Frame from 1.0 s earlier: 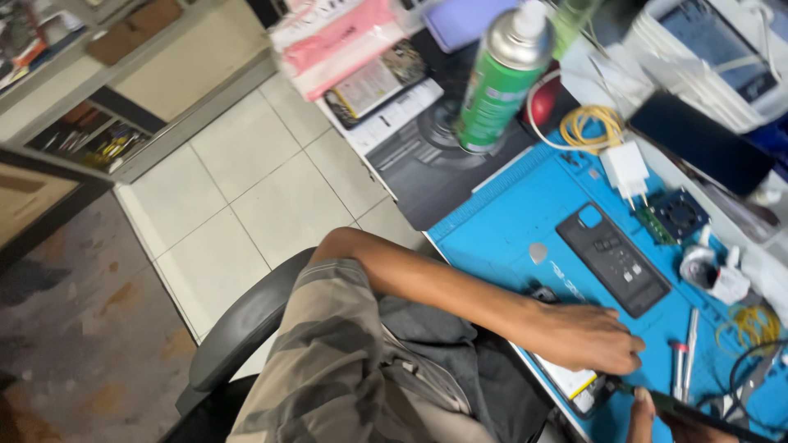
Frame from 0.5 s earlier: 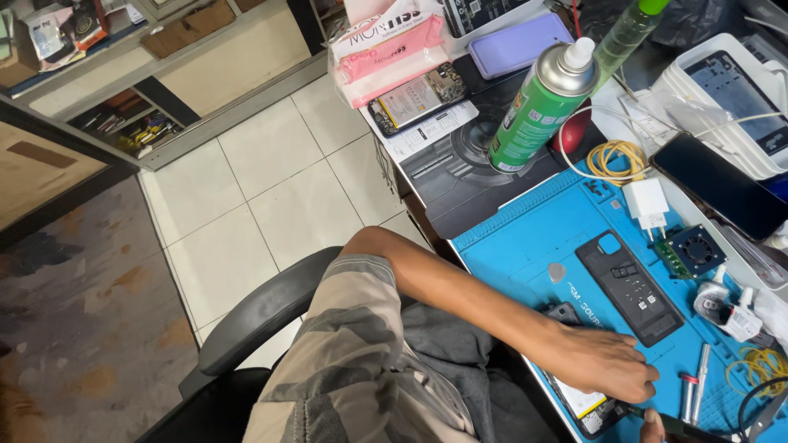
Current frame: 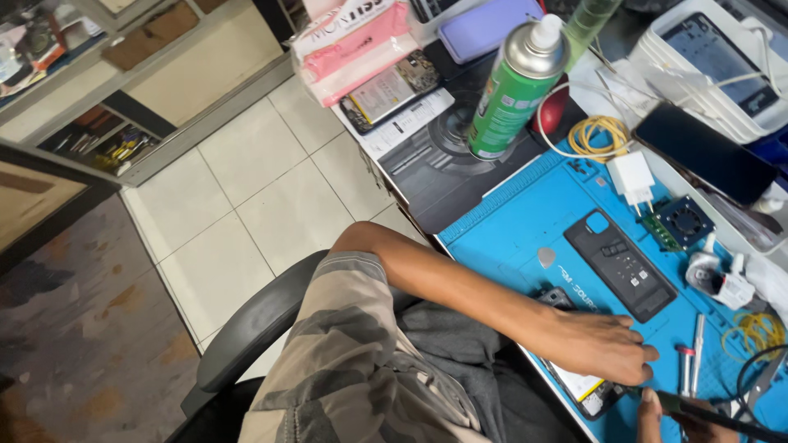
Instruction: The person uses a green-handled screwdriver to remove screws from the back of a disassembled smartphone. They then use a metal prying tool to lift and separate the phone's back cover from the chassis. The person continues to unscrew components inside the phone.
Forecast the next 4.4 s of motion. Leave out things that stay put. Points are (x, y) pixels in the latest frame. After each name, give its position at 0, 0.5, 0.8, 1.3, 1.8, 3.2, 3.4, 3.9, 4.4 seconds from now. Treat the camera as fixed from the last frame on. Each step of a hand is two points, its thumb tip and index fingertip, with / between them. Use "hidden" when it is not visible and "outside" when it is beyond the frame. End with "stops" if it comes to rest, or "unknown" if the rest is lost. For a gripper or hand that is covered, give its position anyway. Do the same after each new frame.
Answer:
green-handled soldering iron with black cord: (692, 410) (707, 411) (711, 400) stops
left hand: (619, 377)/(622, 368) (613, 343)/(629, 343) (612, 330)/(635, 333) (623, 330)/(638, 329) (617, 321)/(632, 322) (618, 322)/(640, 323) (618, 321)/(641, 322) (614, 319)/(639, 320) (609, 318)/(639, 321)
right hand: (637, 352)/(658, 357) (667, 379)/(690, 388) (674, 367)/(701, 377) (664, 362)/(696, 372) stops

